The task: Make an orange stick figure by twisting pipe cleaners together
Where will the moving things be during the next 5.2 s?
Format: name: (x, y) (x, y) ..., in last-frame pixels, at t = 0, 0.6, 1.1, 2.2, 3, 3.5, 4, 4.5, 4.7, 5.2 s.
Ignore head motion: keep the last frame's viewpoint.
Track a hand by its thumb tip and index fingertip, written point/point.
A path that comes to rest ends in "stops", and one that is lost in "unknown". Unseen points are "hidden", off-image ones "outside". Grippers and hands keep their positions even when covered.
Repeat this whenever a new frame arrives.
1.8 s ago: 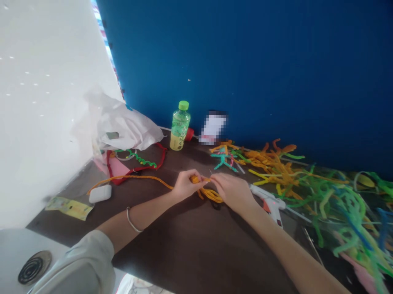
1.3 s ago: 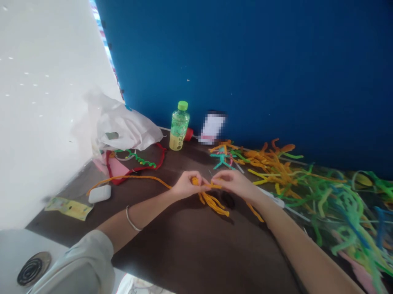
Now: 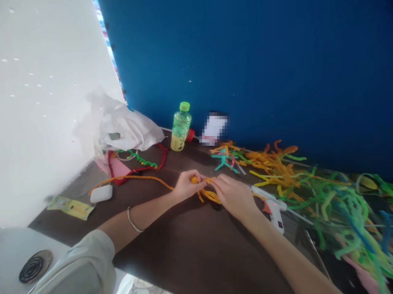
left hand: (207, 183)/(198, 183) (210, 186)/(197, 185) (211, 190)/(197, 186) (207, 180)/(193, 181) (210, 185)/(194, 184) (205, 177)/(188, 179) (206, 178)/(190, 180) (209, 182)/(191, 182) (211, 185)/(193, 184) (209, 183)/(190, 182)

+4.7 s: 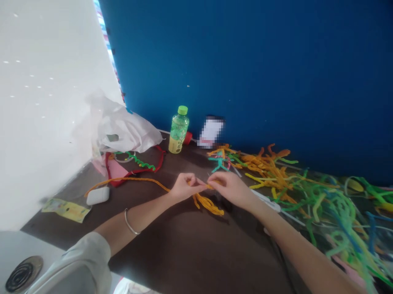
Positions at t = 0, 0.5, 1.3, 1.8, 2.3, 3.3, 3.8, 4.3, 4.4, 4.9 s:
right hand: (210, 182)/(209, 186) (208, 184)/(207, 187) (216, 188)/(208, 185) (212, 181)/(209, 183) (212, 182)/(210, 179) (216, 189)/(211, 188) (212, 186)/(211, 188) (210, 179)/(212, 180) (211, 180)/(212, 179) (207, 185)/(206, 190)

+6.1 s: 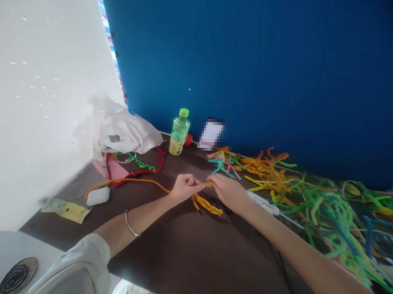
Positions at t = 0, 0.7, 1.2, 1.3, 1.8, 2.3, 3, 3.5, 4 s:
orange pipe cleaner stick figure: (198, 196) (199, 202) (201, 190) (199, 189) (197, 190) (198, 192) (202, 201) (199, 199) (193, 185)
left hand: (204, 186)/(187, 186) (209, 196)/(193, 190) (206, 185)/(204, 178) (205, 183)/(204, 180) (207, 184)/(208, 183) (210, 189)/(207, 187) (211, 196)/(214, 190) (210, 190)/(210, 190) (198, 174)/(193, 172)
right hand: (214, 183)/(209, 184) (215, 192)/(213, 196) (217, 191)/(215, 189) (216, 191)/(214, 190) (218, 199)/(211, 195) (228, 202)/(217, 198) (225, 200)/(217, 195) (221, 199)/(217, 198) (230, 200)/(225, 196)

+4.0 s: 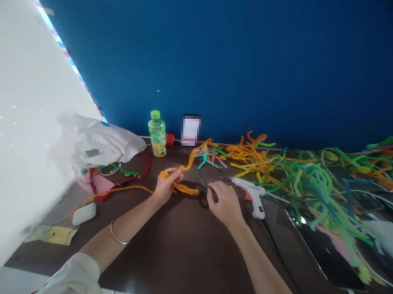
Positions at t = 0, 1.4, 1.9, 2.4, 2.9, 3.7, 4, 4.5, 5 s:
orange pipe cleaner stick figure: (177, 183) (177, 184) (177, 187) (181, 197) stops
black-handled scissors: (204, 189) (210, 183) (206, 189) stops
left hand: (179, 171)/(176, 170) (180, 172)/(175, 171) (180, 173)/(174, 174) (187, 182)/(182, 180) (190, 184)/(182, 181) stops
right hand: (213, 190)/(209, 187) (214, 189)/(216, 184) (207, 193)/(214, 190) (204, 192)/(214, 188) (210, 193)/(214, 186) (209, 191)/(215, 193) (205, 192)/(216, 198) (199, 197)/(213, 199) (199, 197)/(213, 203)

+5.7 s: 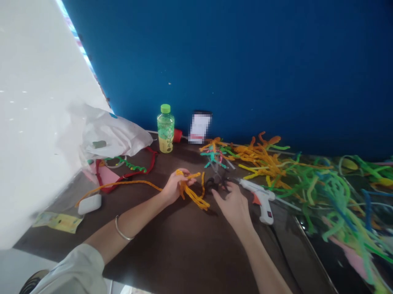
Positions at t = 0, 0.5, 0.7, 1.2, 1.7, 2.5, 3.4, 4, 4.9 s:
orange pipe cleaner stick figure: (187, 187) (188, 185) (191, 184) (203, 196) (212, 200) (198, 192) (203, 195) (192, 187) (199, 169)
short orange pipe cleaner piece: (203, 183) (211, 187) (214, 188) (222, 197) hidden hidden hidden hidden hidden
left hand: (190, 177)/(187, 172) (190, 175)/(191, 170) (192, 176)/(194, 171) (202, 188)/(202, 185) (202, 192)/(207, 192) (188, 172)/(187, 169) (190, 184)/(189, 184) (191, 181)/(193, 181) (201, 168)/(201, 167)
right hand: (216, 189)/(225, 183) (205, 196)/(202, 196) (218, 191)/(215, 189) (207, 188)/(207, 189) (208, 188)/(209, 194) (198, 182)/(196, 184) (203, 183)/(201, 190) (193, 181)/(193, 181) (214, 164)/(210, 165)

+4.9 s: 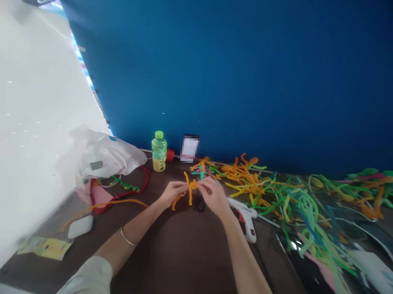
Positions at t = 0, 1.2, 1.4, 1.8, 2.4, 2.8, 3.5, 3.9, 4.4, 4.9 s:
right hand: (199, 184)/(195, 185) (199, 188)/(199, 191) (196, 188)/(196, 192) (194, 189)/(195, 191) (193, 189)/(195, 192) (192, 190)/(193, 192) (190, 190)/(191, 194) (190, 191)/(189, 193) (194, 190)/(193, 192) (195, 189)/(193, 193)

